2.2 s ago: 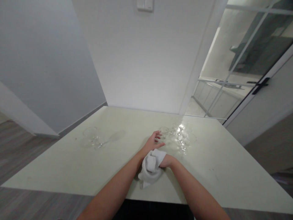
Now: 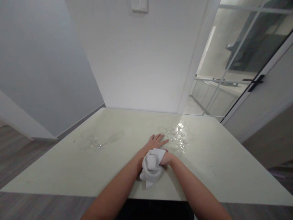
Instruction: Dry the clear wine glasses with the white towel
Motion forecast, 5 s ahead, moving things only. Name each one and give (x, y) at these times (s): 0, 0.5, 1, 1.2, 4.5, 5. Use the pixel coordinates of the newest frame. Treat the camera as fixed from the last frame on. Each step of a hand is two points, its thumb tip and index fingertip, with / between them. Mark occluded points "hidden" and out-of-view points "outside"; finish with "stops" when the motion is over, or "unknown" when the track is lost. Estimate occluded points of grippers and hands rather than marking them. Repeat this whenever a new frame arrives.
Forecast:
white towel: hidden (151, 167) (153, 164) (151, 163) hidden (157, 149)
clear wine glass: (91, 139) (91, 139) (91, 139) (91, 139) (150, 138) (151, 136)
left hand: (167, 152)/(168, 141) (166, 152)/(169, 142) (148, 132)/(146, 125) (112, 131)/(86, 132) (132, 132)/(147, 124) (149, 140)/(151, 135)

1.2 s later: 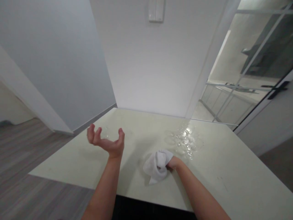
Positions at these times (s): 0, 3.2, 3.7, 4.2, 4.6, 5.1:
white towel: (157, 166) hidden (163, 153) (165, 147) (163, 149) (162, 149)
clear wine glass: (104, 133) (157, 140) (159, 139) (161, 137) (160, 140) (161, 141)
left hand: (123, 131)/(101, 130) (140, 133)/(155, 126) (157, 143)/(159, 138) (157, 137)/(158, 132) (152, 132)/(156, 138) (157, 144)/(160, 140)

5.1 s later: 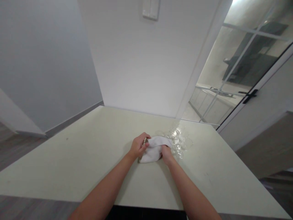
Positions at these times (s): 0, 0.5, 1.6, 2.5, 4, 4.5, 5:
white towel: (153, 150) (155, 149) (156, 145) (155, 157) (154, 158) (155, 155) hidden
clear wine glass: (153, 142) (153, 143) (145, 133) (154, 148) (152, 150) (151, 144) (158, 144)
left hand: (149, 145)/(151, 141) (143, 130)/(148, 139) (128, 125)/(133, 130) (146, 142)/(147, 143) (144, 134)/(146, 140) (142, 131)/(145, 137) (154, 145)/(153, 147)
right hand: (160, 143)/(159, 140) (153, 146)/(156, 139) (169, 138)/(156, 139) (152, 152)/(151, 149) (152, 152)/(152, 148) (157, 143)/(151, 145) unknown

